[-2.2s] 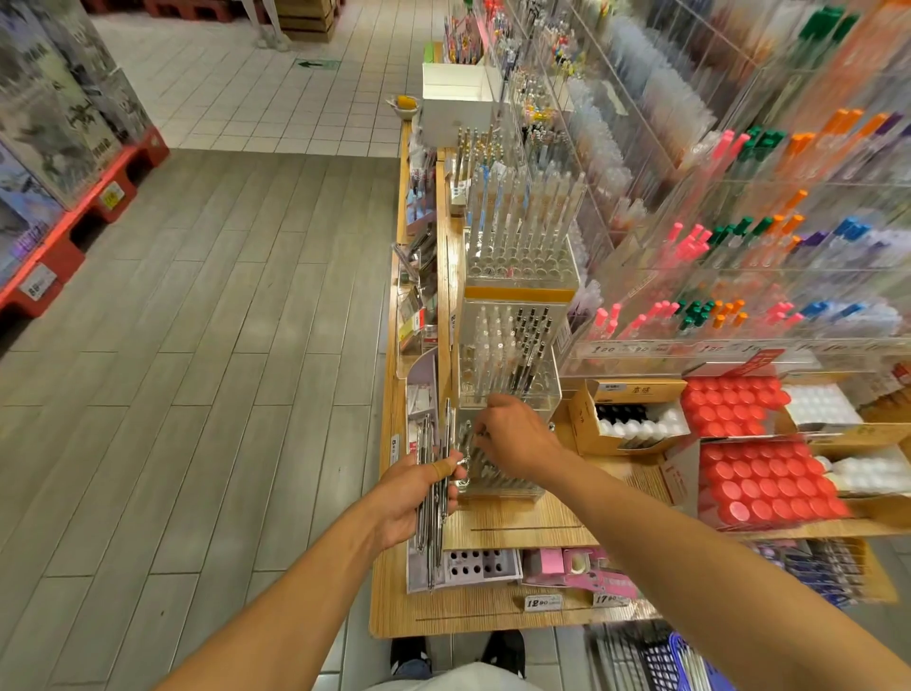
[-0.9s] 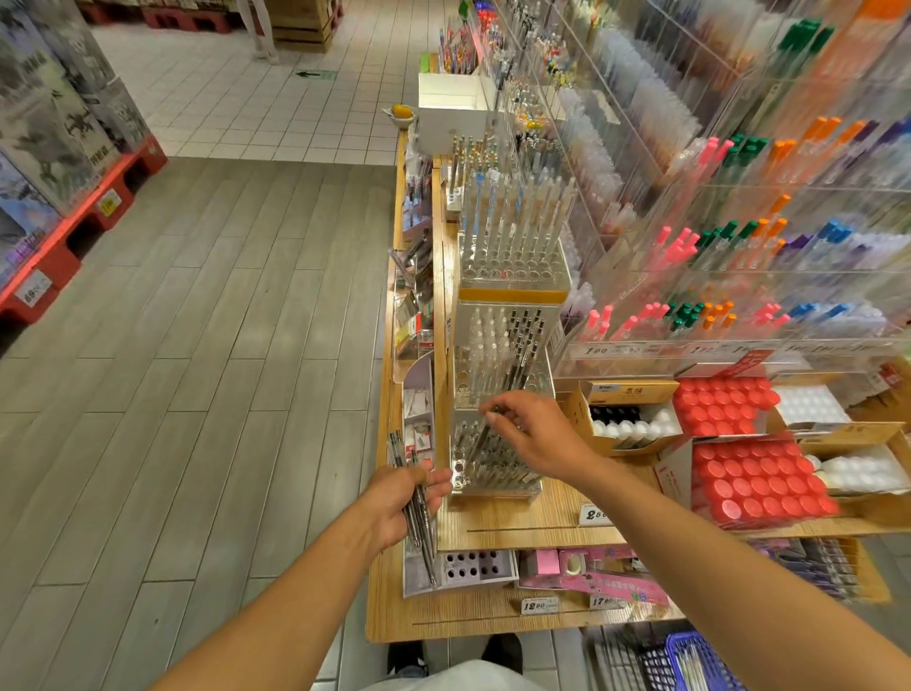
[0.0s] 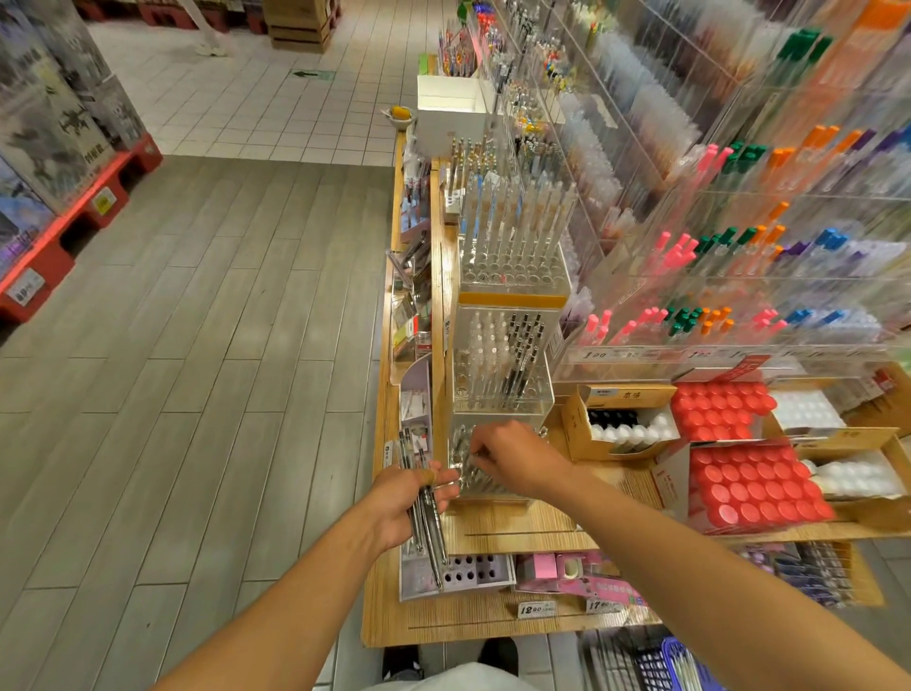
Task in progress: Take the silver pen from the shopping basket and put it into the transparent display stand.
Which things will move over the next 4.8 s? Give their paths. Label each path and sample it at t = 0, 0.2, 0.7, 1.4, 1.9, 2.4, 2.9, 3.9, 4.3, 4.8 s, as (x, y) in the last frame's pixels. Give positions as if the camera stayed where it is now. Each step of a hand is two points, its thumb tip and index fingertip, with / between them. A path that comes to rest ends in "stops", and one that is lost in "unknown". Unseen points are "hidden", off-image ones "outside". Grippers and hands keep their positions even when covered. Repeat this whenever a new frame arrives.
bunch of dark silver pens: (426, 506) (426, 506) (434, 502) (406, 491) (417, 481) (417, 456) (407, 479) (407, 472) (408, 481) (416, 498)
dark silver pen: hidden hidden (447, 488) (470, 463) hidden hidden hidden hidden hidden hidden
dark silver pen: hidden hidden hidden hidden hidden (445, 482) (479, 432) (463, 446) hidden hidden
left hand: (442, 478)/(447, 472) (449, 473)/(454, 466) (460, 468)/(467, 459) (412, 462)/(417, 455) (433, 452)/(439, 441) (445, 434)/(455, 427) (426, 438)/(434, 444) (423, 440)/(434, 443) (432, 438)/(441, 440) (437, 435)/(449, 449)
right hand: (480, 452)/(476, 454) (472, 455)/(469, 455) (455, 445)/(443, 444) (478, 450)/(485, 446) (471, 468)/(472, 460) (433, 463)/(424, 431) (476, 398)/(487, 414) (462, 430)/(465, 421) (447, 438)/(451, 430) (457, 405)/(455, 404)

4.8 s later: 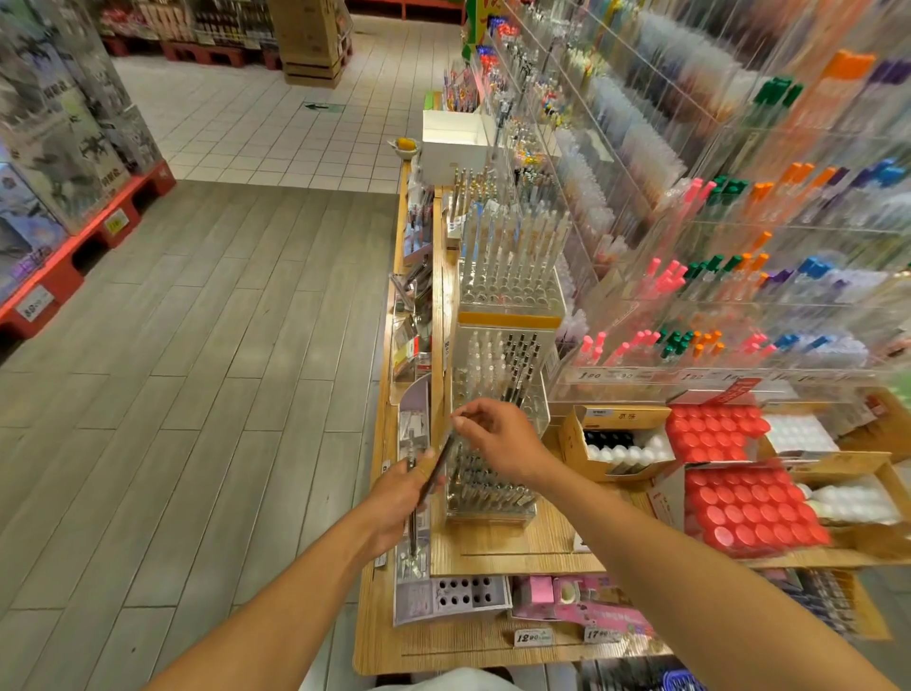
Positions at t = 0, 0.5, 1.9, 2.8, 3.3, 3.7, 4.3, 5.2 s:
bunch of dark silver pens: (413, 513) (396, 502) hidden hidden hidden hidden hidden hidden
dark silver pen: (438, 463) (458, 459) hidden hidden hidden hidden hidden hidden
left hand: (434, 450)/(447, 465) (403, 451)/(385, 456) (455, 497)/(458, 489) (458, 507)/(447, 511) (550, 585)/(554, 593) outside outside (720, 687)/outside
right hand: (454, 420)/(453, 420) (471, 435)/(471, 433) (532, 479)/(535, 474) (553, 514)/(555, 489) (737, 663)/(697, 656) outside outside outside

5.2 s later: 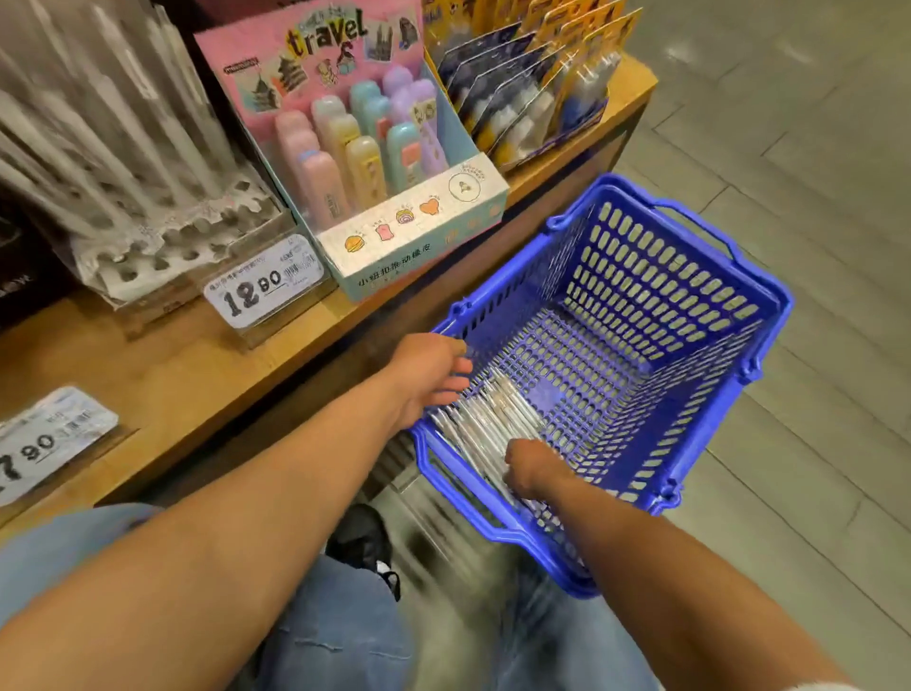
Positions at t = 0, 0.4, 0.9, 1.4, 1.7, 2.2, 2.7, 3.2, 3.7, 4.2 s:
bunch of white-silver pens: hidden hidden (470, 388) (448, 386) (448, 389) (448, 388) (462, 386) stops
left hand: (465, 345)/(473, 354) (469, 351)/(474, 353) (483, 353)/(492, 365) (459, 360)/(471, 362) (459, 360)/(469, 361) (464, 361)/(470, 363) (494, 349)/(483, 366) (476, 345)/(480, 364) (476, 340)/(479, 361) (491, 350)/(491, 362)
right hand: (516, 471)/(515, 459) (506, 459)/(505, 445) (474, 374)/(471, 370) (486, 432)/(488, 426) (477, 436)/(482, 426) (485, 416)/(488, 420) (459, 406)/(481, 403) (528, 404)/(534, 399) (531, 414)/(542, 397) (489, 390)/(499, 396)

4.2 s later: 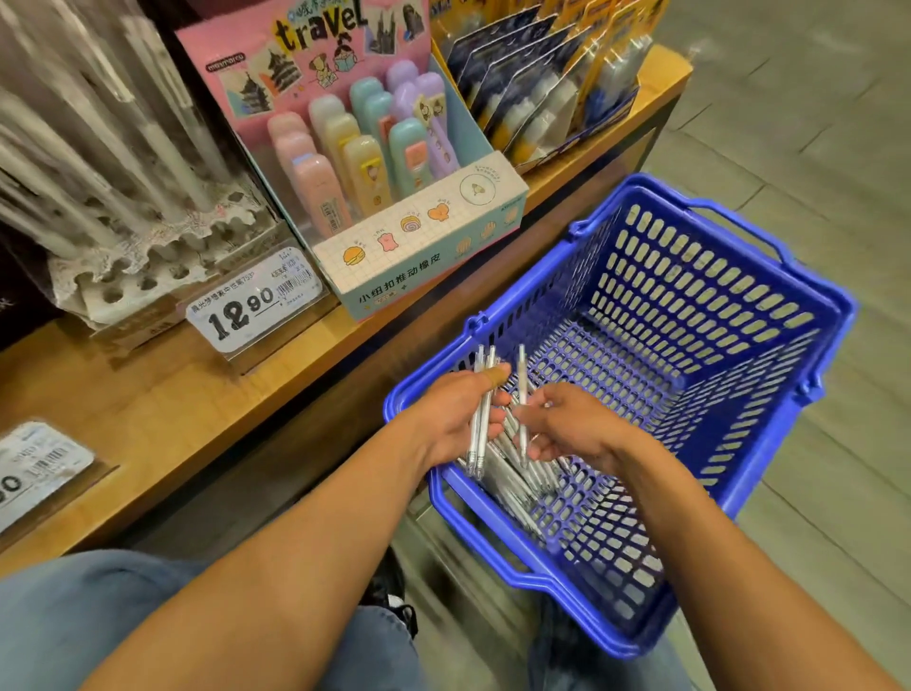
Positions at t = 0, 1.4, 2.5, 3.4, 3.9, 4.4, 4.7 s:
white-silver pen: hidden hidden hidden hidden hidden (539, 437) (538, 414)
left hand: (513, 370)/(513, 383) (515, 383)/(507, 392) (521, 391)/(507, 395) (530, 378)/(524, 398) (520, 388)/(513, 396) (523, 394)/(510, 404) (547, 395)/(527, 397)
right hand: (511, 413)/(522, 420) (552, 430)/(561, 436) (563, 425)/(566, 429) (512, 423)/(520, 418) (542, 439)/(552, 446) (528, 429)/(546, 443) (530, 397)/(537, 393)

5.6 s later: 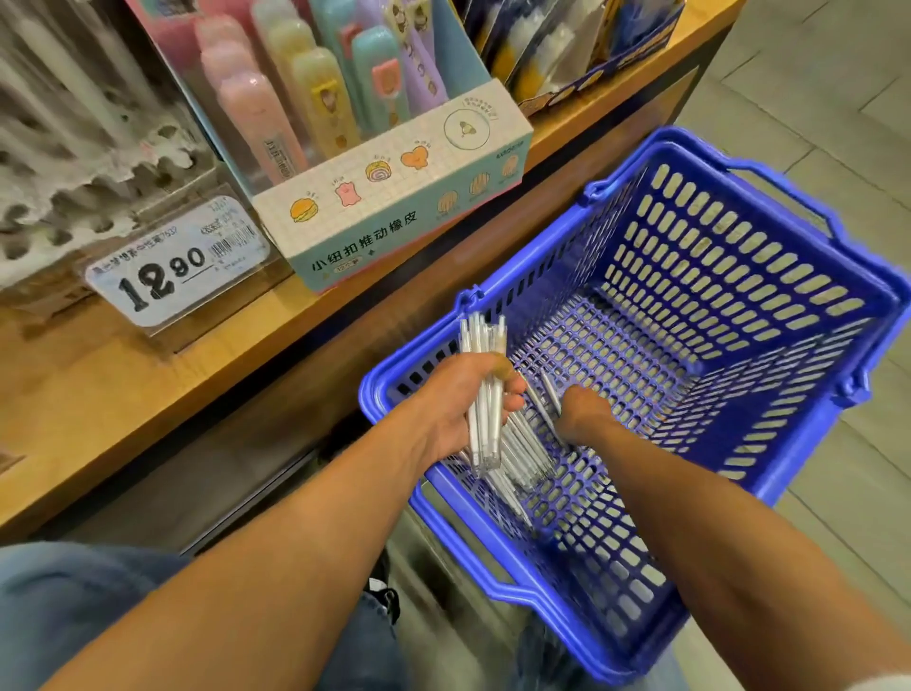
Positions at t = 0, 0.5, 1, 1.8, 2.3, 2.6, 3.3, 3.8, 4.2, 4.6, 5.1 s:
white-silver pen: (552, 399) (523, 380) hidden hidden hidden hidden hidden hidden hidden hidden hidden
white-silver pen: hidden hidden hidden (554, 404) (514, 382) hidden hidden hidden hidden hidden hidden
white-silver pen: hidden hidden hidden hidden hidden hidden hidden (545, 359) (495, 399) hidden hidden
left hand: (510, 379)/(511, 377) (540, 359)/(531, 379) (530, 365)/(528, 381) (525, 362)/(520, 371) (532, 332)/(541, 369) (528, 364)/(534, 386) (518, 375)/(515, 376) (532, 355)/(526, 373) (531, 348)/(547, 367) (523, 363)/(511, 377) (522, 366)/(513, 375)
right hand: (562, 418)/(571, 405) (523, 406)/(526, 398) (491, 414)/(493, 410) (557, 414)/(568, 419) (509, 406)/(522, 399) (477, 432)/(497, 419) (530, 425)/(532, 426) (532, 357)/(535, 353) (483, 391)/(497, 387) (497, 480)/(515, 439) (496, 515)/(525, 463)

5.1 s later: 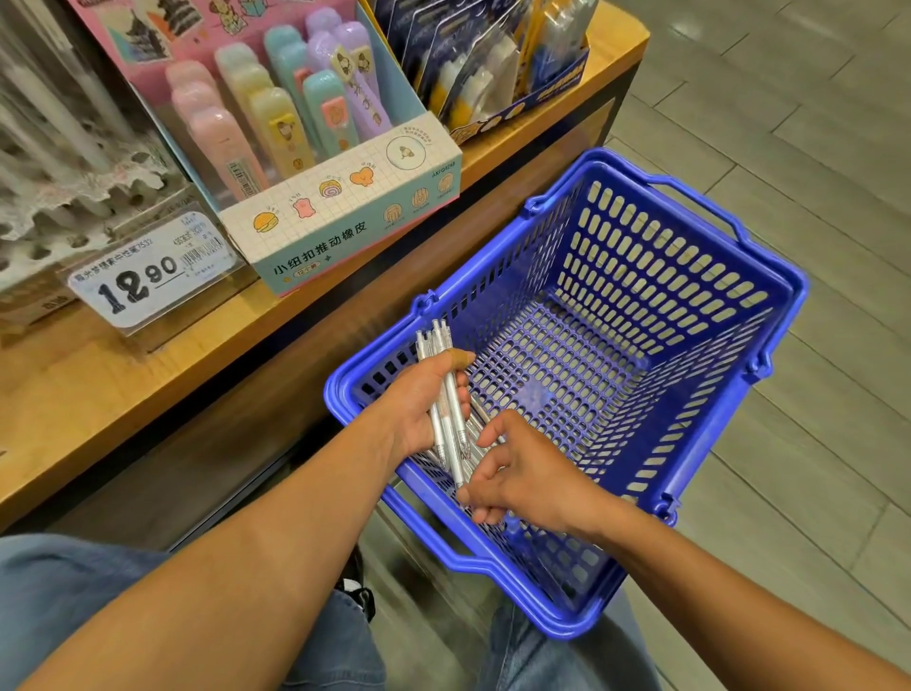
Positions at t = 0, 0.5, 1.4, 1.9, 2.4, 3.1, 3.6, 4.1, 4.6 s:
bunch of white-silver pens: (446, 400) (444, 395) (443, 399) (443, 400) (445, 397) (443, 400) (440, 400) (401, 423) (388, 423)
white-silver pen: hidden hidden hidden (493, 376) (445, 404) hidden hidden hidden hidden
white-silver pen: hidden hidden hidden hidden hidden hidden (505, 406) (435, 396) hidden
left hand: (476, 362)/(469, 371) (476, 370)/(468, 376) (471, 382)/(464, 387) (480, 371)/(473, 382) (478, 375)/(480, 381) (471, 385)/(468, 387) (468, 386)/(467, 389) (437, 354)/(469, 385) (424, 397)/(420, 399)
right hand: (456, 498)/(480, 448) (447, 460)/(479, 439) (507, 432)/(506, 427) (491, 396)/(494, 389) (447, 407)/(453, 394) (488, 429)/(489, 423) (505, 402)/(512, 415) (429, 395)/(435, 389) (459, 386)/(459, 391)

